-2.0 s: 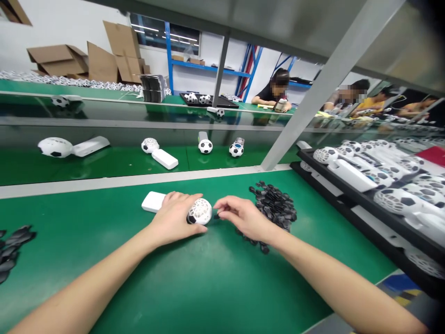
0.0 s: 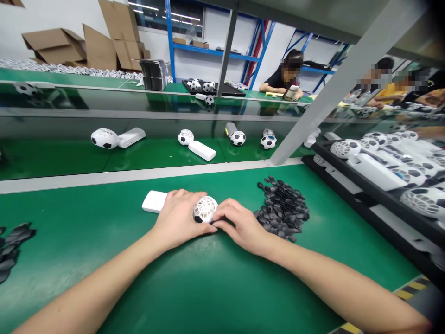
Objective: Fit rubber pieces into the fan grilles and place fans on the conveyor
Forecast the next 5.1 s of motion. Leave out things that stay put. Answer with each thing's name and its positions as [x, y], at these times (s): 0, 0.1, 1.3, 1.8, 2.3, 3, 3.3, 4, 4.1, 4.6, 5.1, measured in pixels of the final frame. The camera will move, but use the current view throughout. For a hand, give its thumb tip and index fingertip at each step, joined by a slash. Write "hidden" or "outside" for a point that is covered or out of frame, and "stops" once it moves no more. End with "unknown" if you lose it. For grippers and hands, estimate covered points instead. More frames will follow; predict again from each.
white soccer-ball handheld fan: [195, 209] [195, 209] [198, 209] [206, 207] [209, 205] [207, 205] [208, 204] [212, 203] [211, 201] [208, 204] [199, 207]
black pentagonal rubber piece: hidden hidden hidden hidden [232, 208] [212, 221] [212, 221] [208, 222] [208, 220] [188, 216] [184, 215]
black pentagonal rubber piece: hidden hidden hidden hidden hidden hidden hidden hidden hidden [245, 186] [204, 215]
left hand: [216, 229]/[208, 197] [213, 229]/[208, 197] [215, 223]/[212, 199] [218, 223]/[211, 198] [204, 229]/[218, 206] [211, 226]/[217, 208] [211, 225]/[217, 207] [210, 222]/[216, 205] [206, 223]/[214, 203] [202, 221]/[208, 204] [198, 223]/[205, 203]
right hand: [217, 223]/[213, 224] [217, 225]/[215, 227] [211, 221]/[209, 206] [267, 180]/[264, 180] [236, 207]/[232, 207] [211, 222]/[213, 219] [211, 222]/[217, 216] [261, 185]/[258, 187] [261, 185]/[257, 187] [248, 188]/[243, 185] [207, 216]/[205, 218]

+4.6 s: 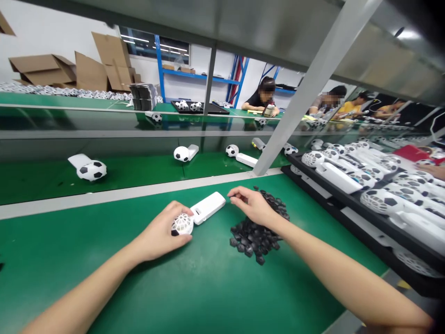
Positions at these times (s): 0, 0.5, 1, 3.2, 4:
white soccer-ball handheld fan: [192, 217] [183, 221] [182, 220] [191, 165] [191, 165]
white soccer-ball handheld fan: [185, 153] [185, 153] [185, 153] [132, 291] [148, 259]
black pentagonal rubber piece: [229, 198] [191, 229] [186, 230] hidden hidden
black pentagonal rubber piece: hidden hidden hidden [239, 246] [192, 242]
left hand: [189, 235]/[194, 218] [186, 238]/[192, 217] [185, 232]/[192, 218] [143, 301]/[140, 269] [181, 260]/[176, 220]
right hand: [233, 199]/[228, 197] [193, 230]/[191, 232] [185, 230]/[191, 228] [247, 249]/[241, 238] [196, 241]/[194, 244]

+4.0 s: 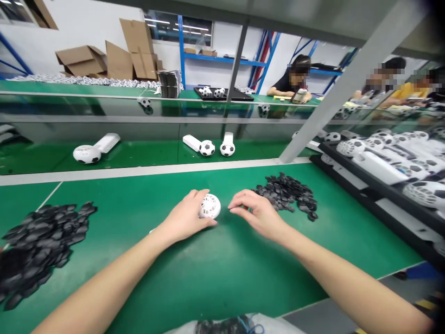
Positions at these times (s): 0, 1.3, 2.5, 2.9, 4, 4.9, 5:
white soccer-ball handheld fan: [204, 209] [220, 209] [215, 206] [216, 202] [229, 203] [222, 201] [225, 200]
black pentagonal rubber piece: [229, 207] [215, 220] [210, 220] [210, 219] hidden hidden hidden
black pentagonal rubber piece: hidden hidden [225, 218] [225, 218] [219, 228] [213, 223] [214, 223]
black pentagonal rubber piece: hidden hidden hidden hidden [248, 198] [226, 218] [226, 220]
left hand: [218, 221]/[211, 192] [207, 214]/[220, 197] [229, 224]/[219, 202] [227, 222]/[218, 201] [223, 232]/[227, 206] [229, 224]/[228, 205] [227, 223]/[228, 205]
right hand: [233, 207]/[230, 209] [254, 192]/[252, 194] [228, 217]/[227, 219] [228, 218]/[228, 217] [251, 201]/[247, 198] [226, 219]/[230, 219] [225, 220]/[231, 216]

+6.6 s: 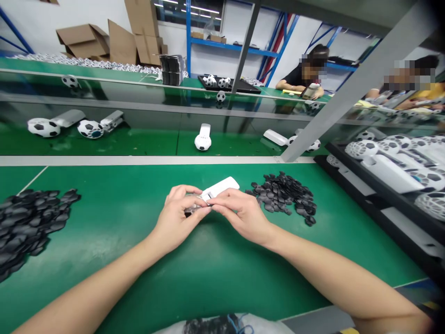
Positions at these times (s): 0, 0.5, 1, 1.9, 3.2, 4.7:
white soccer-ball handheld fan: [206, 199] [204, 199] [201, 201] [205, 198] [201, 131] [201, 131]
white soccer-ball handheld fan: [203, 139] [203, 139] [203, 139] [203, 139] [257, 135] [204, 216]
black pentagonal rubber piece: [210, 205] [215, 212] [202, 213] [199, 208] hidden hidden
left hand: [208, 208]/[210, 207] [196, 217]/[201, 194] [203, 217]/[204, 197] [198, 211]/[203, 194] [253, 151]/[257, 142] [213, 225]/[209, 196]
right hand: [216, 207]/[205, 204] [220, 214]/[216, 215] [207, 211]/[206, 215] [202, 208]/[206, 209] [267, 204]/[259, 204] [215, 221]/[212, 217]

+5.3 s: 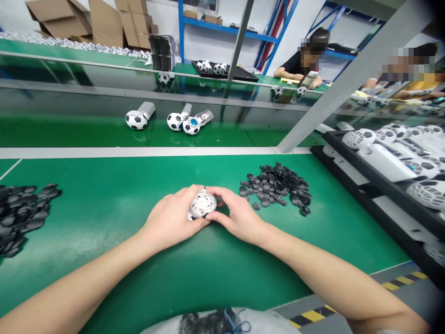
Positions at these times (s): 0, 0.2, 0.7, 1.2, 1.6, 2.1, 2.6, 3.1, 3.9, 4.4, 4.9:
white soccer-ball handheld fan: [202, 205] [204, 206] [210, 217] [208, 209] [205, 210] [204, 209] [206, 206] [207, 207] [205, 208] [205, 205] [208, 210]
black pentagonal rubber piece: [206, 215] [206, 217] [209, 228] [202, 217] [201, 220] [200, 220] hidden hidden hidden hidden hidden
black pentagonal rubber piece: hidden hidden hidden [246, 202] [221, 223] [218, 220] [213, 227] [200, 227] [200, 228] [198, 226] [202, 232]
black pentagonal rubber piece: hidden hidden hidden hidden hidden hidden [243, 196] [230, 219] [216, 226] [214, 223] [217, 229]
left hand: [208, 216]/[206, 194] [210, 217]/[206, 193] [203, 228]/[209, 199] [193, 209]/[215, 194] [220, 235]/[215, 193] [218, 224]/[215, 198] [213, 229]/[219, 197] [210, 231]/[221, 211] [218, 231]/[223, 211] [212, 227]/[220, 211] [215, 232]/[223, 214]
right hand: [208, 216]/[205, 192] [207, 217]/[205, 193] [243, 202]/[243, 202] [251, 207]/[243, 204] [226, 224]/[223, 225] [219, 220]/[226, 218] [246, 197]/[242, 195] [234, 221]/[229, 223] [219, 225]/[221, 226] [214, 223]/[220, 222] [222, 202]/[227, 204]

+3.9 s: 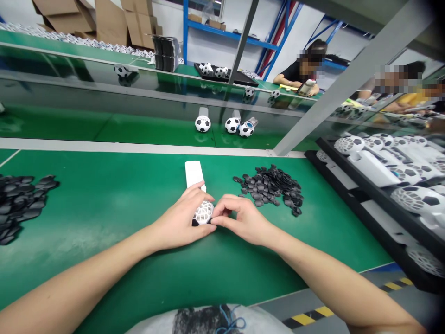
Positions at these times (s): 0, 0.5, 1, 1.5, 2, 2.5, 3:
white soccer-ball handheld fan: [200, 201] [199, 200] [203, 205] [196, 191] [199, 195] stops
black pentagonal rubber piece: [195, 223] [193, 221] [196, 226] [182, 206] hidden hidden hidden
black pentagonal rubber piece: [210, 221] [208, 218] [210, 224] [197, 210] [187, 212] [183, 210] hidden
black pentagonal rubber piece: hidden hidden hidden [237, 180] [229, 187] [200, 207] [199, 206]
left hand: [212, 226]/[217, 207] [206, 223]/[214, 207] [209, 227]/[217, 210] [199, 216]/[203, 190] [184, 216]/[205, 194] [196, 221]/[204, 193] [198, 212]/[203, 196]
right hand: [213, 220]/[215, 222] [208, 218]/[214, 218] [217, 199]/[221, 201] [239, 184]/[236, 181] [233, 188]/[227, 188] [205, 208]/[199, 213] [195, 206]/[201, 198]

